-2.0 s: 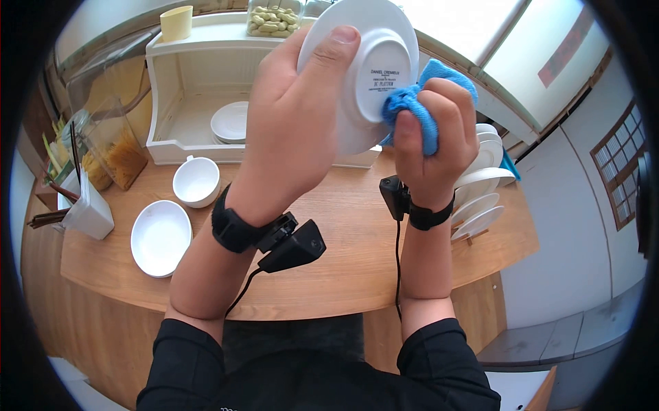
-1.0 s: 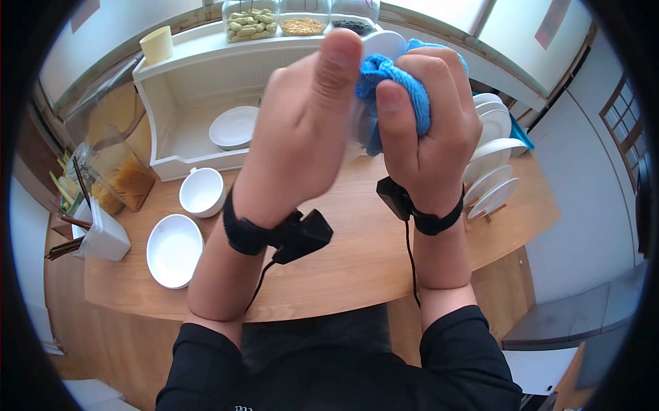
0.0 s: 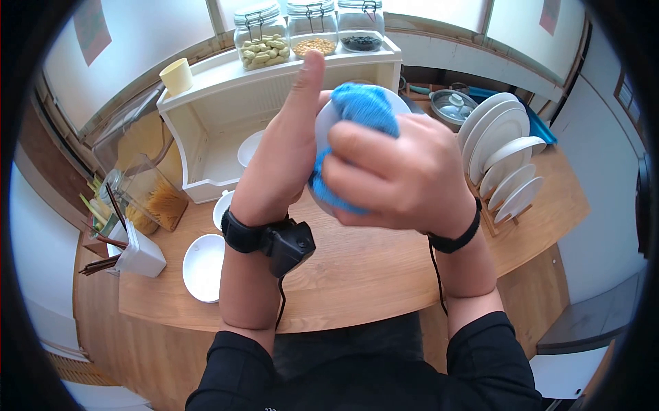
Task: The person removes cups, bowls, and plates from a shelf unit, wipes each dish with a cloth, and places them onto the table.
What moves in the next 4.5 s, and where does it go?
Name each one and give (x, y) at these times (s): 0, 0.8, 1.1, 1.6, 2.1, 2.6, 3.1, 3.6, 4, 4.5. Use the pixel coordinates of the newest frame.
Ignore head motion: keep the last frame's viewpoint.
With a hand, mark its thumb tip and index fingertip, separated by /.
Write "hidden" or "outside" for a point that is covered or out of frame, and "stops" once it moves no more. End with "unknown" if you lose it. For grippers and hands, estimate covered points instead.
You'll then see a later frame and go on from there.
blue cloth: (358, 123) (434, 161) (487, 149) (459, 168) (427, 182) (430, 191) (453, 198) (514, 201) (507, 188) (506, 206)
white saucer with striped rim: (355, 139) (343, 117) (400, 196) (318, 296) (316, 286) (321, 298) (321, 285) (332, 265) (333, 281) (331, 278)
left hand: (309, 51)/(366, 101) (263, 68)/(291, 58) (416, 213)/(393, 170) (321, 292)/(332, 278) (315, 293)/(337, 275) (322, 301)/(311, 262) (290, 257)/(280, 248) (304, 217)/(301, 204) (307, 226)/(301, 221) (304, 228)/(299, 218)
right hand: (336, 171)/(354, 162) (420, 183)/(434, 160) (494, 148)/(481, 125) (454, 169)/(454, 135) (419, 202)/(414, 152) (418, 210)/(412, 158) (431, 227)/(440, 159) (524, 249)/(507, 153) (523, 233)/(501, 141) (510, 258)/(498, 156)

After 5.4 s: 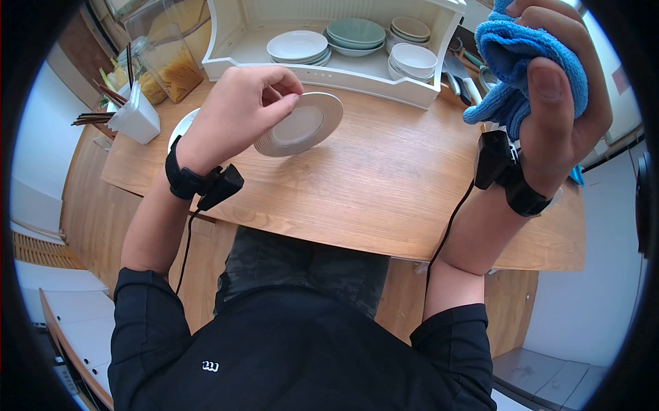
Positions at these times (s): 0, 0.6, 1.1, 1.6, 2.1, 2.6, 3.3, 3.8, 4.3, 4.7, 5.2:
blue cloth: (523, 64) (515, 64) (519, 65) (487, 50) (459, 47) (444, 44) (471, 51) (476, 57) (474, 57) (487, 54) (491, 55)
white saucer with striped rim: (299, 124) (302, 133) (326, 113) (309, 149) (307, 155) stops
white bowl: (187, 132) (187, 132) (187, 132) (187, 132) (187, 132) (197, 147) (303, 139) (313, 143) stops
white teacup: (240, 92) (240, 92) (240, 92) (240, 92) (240, 92) (240, 92) (240, 92) (240, 92) (240, 92) (246, 89) (260, 81)
left hand: (295, 98)/(295, 93) (324, 104)/(323, 78) (331, 125)/(304, 125) (303, 187)/(281, 176) (206, 135)/(201, 116) (178, 149)/(177, 136) (276, 131)/(274, 118) (321, 182)/(331, 113) (316, 184)/(336, 122) (261, 102)/(241, 67) (273, 103)/(252, 59)
right hand: (520, 105)/(516, 33) (517, 94)/(515, 28) (540, 86)/(510, 22) (504, 62)/(485, 7) (457, 56)/(452, 14) (432, 54)/(434, 18) (421, 66)/(452, 23) (433, 71)/(462, 26) (431, 70)/(459, 26) (451, 68)/(472, 28) (457, 62)/(479, 25)

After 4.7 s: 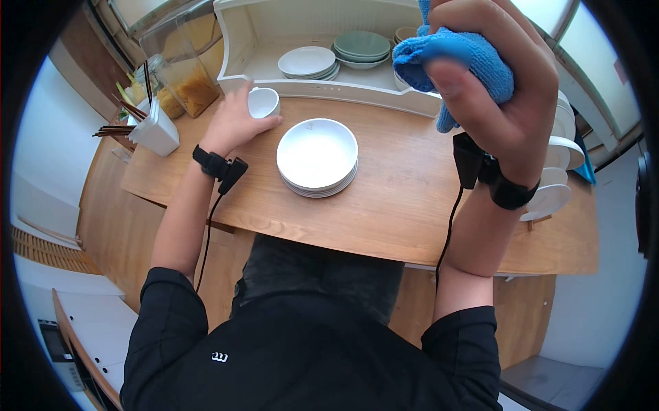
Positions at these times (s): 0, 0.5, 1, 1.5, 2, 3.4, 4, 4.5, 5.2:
blue cloth: (451, 62) (460, 61) (468, 64) (439, 68) (421, 60) hidden hidden hidden hidden
white saucer with striped rim: (318, 166) (318, 166) (318, 166) (323, 162) (278, 146) hidden hidden (220, 116) (220, 116)
white bowl: (317, 154) (317, 154) (317, 154) (325, 151) (271, 135) hidden hidden (213, 109) (213, 109)
white teacup: (259, 105) (270, 98) (324, 144) (318, 145) (264, 128) hidden hidden hidden hidden
shallow white dish: (307, 60) (307, 60) (307, 60) (307, 60) (307, 60) (300, 63) (299, 68) (310, 62) (288, 35)
stack of small plates: (310, 72) (310, 72) (310, 72) (310, 72) (310, 72) (306, 72) (302, 78) (313, 71) (293, 45)
left hand: (274, 117)/(254, 85) (284, 118)/(263, 77) (337, 175)/(319, 107) (332, 186)/(317, 114) (281, 166)/(267, 130) (296, 62)/(287, 60) (312, 58)/(304, 65) (304, 58)/(300, 62) (281, 35)/(281, 38)
right hand: (415, 81)/(439, 39) (426, 73)/(447, 34) (443, 81)/(462, 43) (419, 92)/(439, 52) (383, 81)/(407, 35) unknown

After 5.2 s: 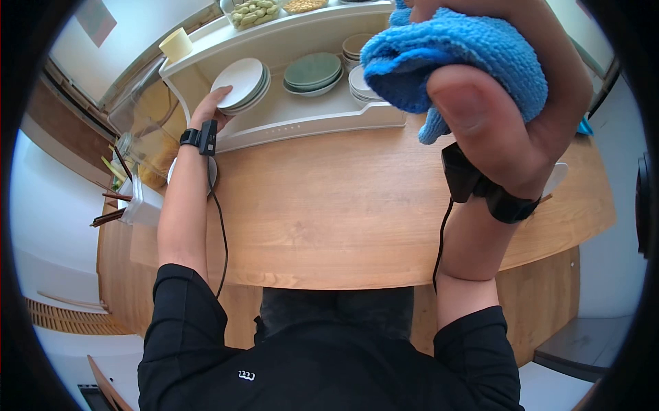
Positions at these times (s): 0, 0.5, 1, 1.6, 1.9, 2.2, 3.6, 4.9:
blue cloth: hidden hidden hidden hidden hidden hidden (134, 83) (234, 34)
shallow white dish: (237, 82) (327, 129) (413, 160) (421, 151) (422, 149) (424, 148) (216, 102) (178, 53)
stack of small plates: (245, 91) (327, 132) (409, 170) (417, 161) (417, 161) (412, 158) stops
left hand: (229, 86)/(232, 87) (304, 123)/(308, 118) (407, 156)/(395, 142) (413, 144)/(394, 146) (411, 144)/(389, 142) (440, 176)/(426, 113) (199, 94)/(197, 45) (161, 61)/(188, 25)

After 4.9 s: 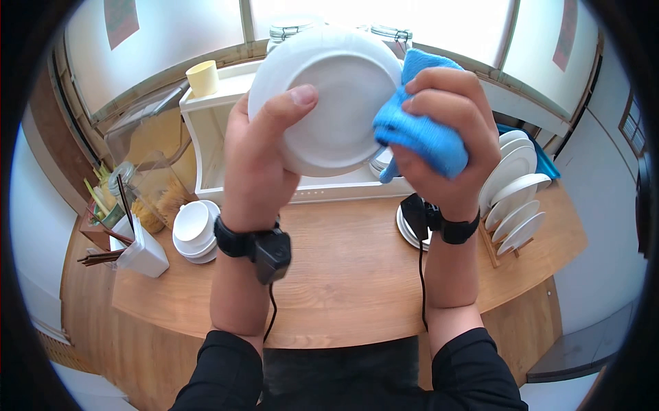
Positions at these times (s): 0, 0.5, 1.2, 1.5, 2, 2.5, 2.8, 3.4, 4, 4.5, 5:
blue cloth: (420, 121) (417, 149) (389, 159) (392, 143) (304, 183) (394, 161) (446, 120) (452, 132) (434, 132) (373, 176) (371, 151)
shallow white dish: (327, 101) (334, 152) (316, 93) (284, 116) (251, 131) (351, 140) (396, 156) (390, 165) (280, 156) (300, 147) (265, 136)
left hand: (315, 101)/(319, 71) (335, 149)/(337, 119) (224, 80)/(295, 51) (168, 106)/(272, 29) (176, 119)/(247, 74) (308, 131)/(355, 54) (354, 161)/(385, 75) (403, 253)/(411, 71) (164, 204)/(286, 23) (165, 177)/(312, 31) (153, 146)/(275, 35)
right hand: (390, 135)/(415, 103) (386, 182)/(405, 148) (348, 178)/(362, 170) (364, 180)/(389, 121) (296, 227)/(288, 192) (347, 208)/(390, 163) (425, 112)/(437, 90) (438, 146)/(447, 117) (422, 122)/(437, 99) (327, 221)/(358, 159) (337, 167)/(359, 126)

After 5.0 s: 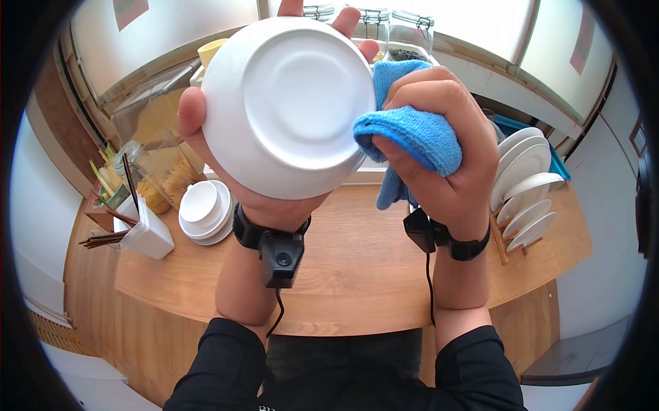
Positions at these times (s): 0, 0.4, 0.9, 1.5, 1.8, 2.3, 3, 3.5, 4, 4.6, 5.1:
blue cloth: (404, 132) (370, 155) (383, 125) (414, 117) (379, 148) (441, 137) (441, 143) (412, 147) (404, 154) (422, 148) (420, 166)
shallow white dish: (288, 108) (286, 115) (294, 109) (313, 106) (304, 109) (375, 93) (329, 114) (315, 104) (316, 107) (331, 112) (333, 114)
left hand: (162, 114)/(301, 5) (143, 149)/(280, 12) (178, 109)/(288, 20) (227, 65)/(322, 24) (221, 79)/(318, 36) (411, 172)/(361, 13) (287, 74)/(382, 26) (215, 72)/(350, 28) (234, 88)/(366, 22) (245, 78)/(360, 29) (245, 79)/(361, 41)
right hand: (366, 146)/(392, 104) (344, 152)/(361, 120) (353, 128)/(362, 103) (371, 118)/(391, 87) (359, 182)/(361, 146) (494, 121)/(439, 96) (510, 132)/(450, 100) (427, 163)/(406, 133) (436, 174)/(407, 149) (449, 165)/(417, 143) (438, 192)/(411, 159)

